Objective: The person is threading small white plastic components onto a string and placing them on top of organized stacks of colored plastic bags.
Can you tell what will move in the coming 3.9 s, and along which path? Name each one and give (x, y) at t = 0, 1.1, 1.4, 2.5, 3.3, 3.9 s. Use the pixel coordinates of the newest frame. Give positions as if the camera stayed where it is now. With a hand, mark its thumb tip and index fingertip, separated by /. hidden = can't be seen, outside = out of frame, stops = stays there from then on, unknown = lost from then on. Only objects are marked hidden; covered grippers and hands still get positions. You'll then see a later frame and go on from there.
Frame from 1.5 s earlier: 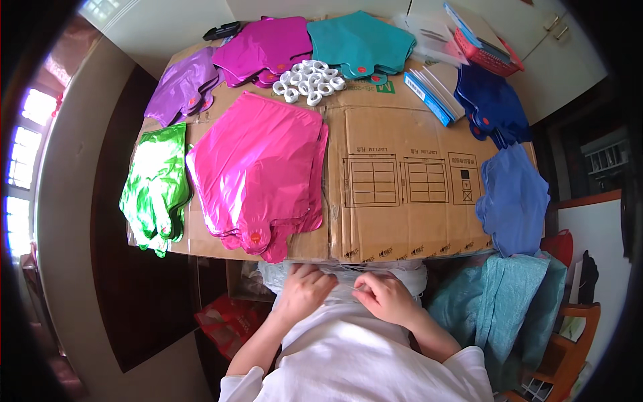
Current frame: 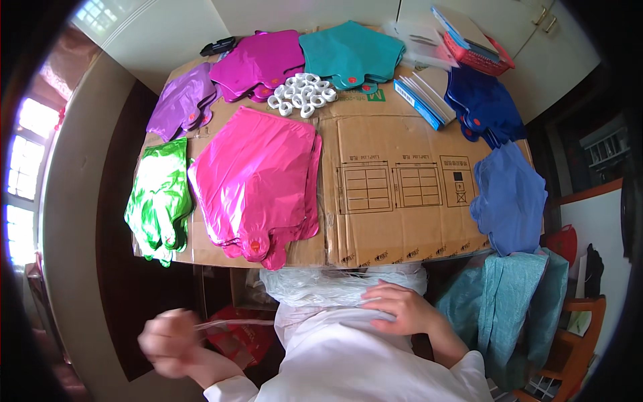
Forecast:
white ribbon string: (231, 323) (323, 315) (327, 315) (317, 326) (211, 327) (234, 326)
left hand: (183, 367)/(185, 357) (323, 323)/(326, 318) (324, 322)/(333, 316) (314, 339)/(323, 335) (178, 337)/(186, 342) (197, 322)/(206, 330)
right hand: (374, 320)/(365, 305) (335, 320)/(333, 319) (338, 325)/(337, 324) (338, 331)/(338, 330) (295, 304)/(295, 297) (304, 315)/(301, 310)

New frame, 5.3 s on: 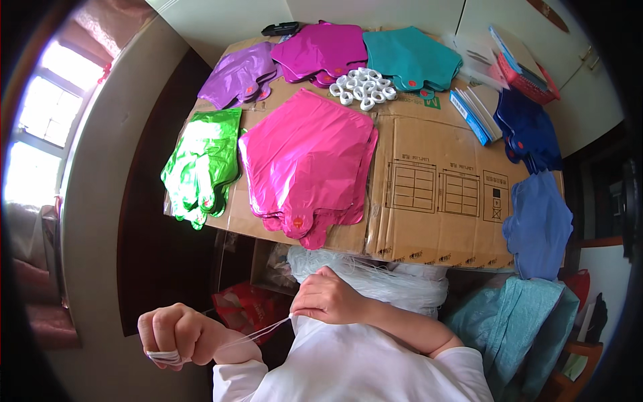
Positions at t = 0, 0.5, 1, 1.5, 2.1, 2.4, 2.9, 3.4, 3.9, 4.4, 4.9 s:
white ribbon string: (216, 348) (186, 328) (188, 343) (172, 329) (343, 293) (348, 294) (350, 293) (352, 297) (320, 285) (212, 274) (171, 285)
left hand: (171, 372)/(161, 353) (99, 351)/(103, 344) (125, 362)/(123, 350) (93, 340)/(102, 335) (349, 300)/(347, 288) (344, 298)/(344, 291) (350, 296)/(350, 295) (350, 300)/(347, 301) (307, 282)/(304, 280) (158, 261)/(162, 265) (95, 270)/(96, 266)
right hand: (298, 315)/(299, 309) (339, 263)/(339, 262) (286, 304)/(276, 292) (313, 286)/(313, 286) (354, 302)/(352, 295) (353, 305)/(356, 297) (361, 297)/(362, 294) (364, 297)/(366, 295) (389, 295)/(389, 291) (395, 292)/(396, 287) (415, 282)/(416, 279)

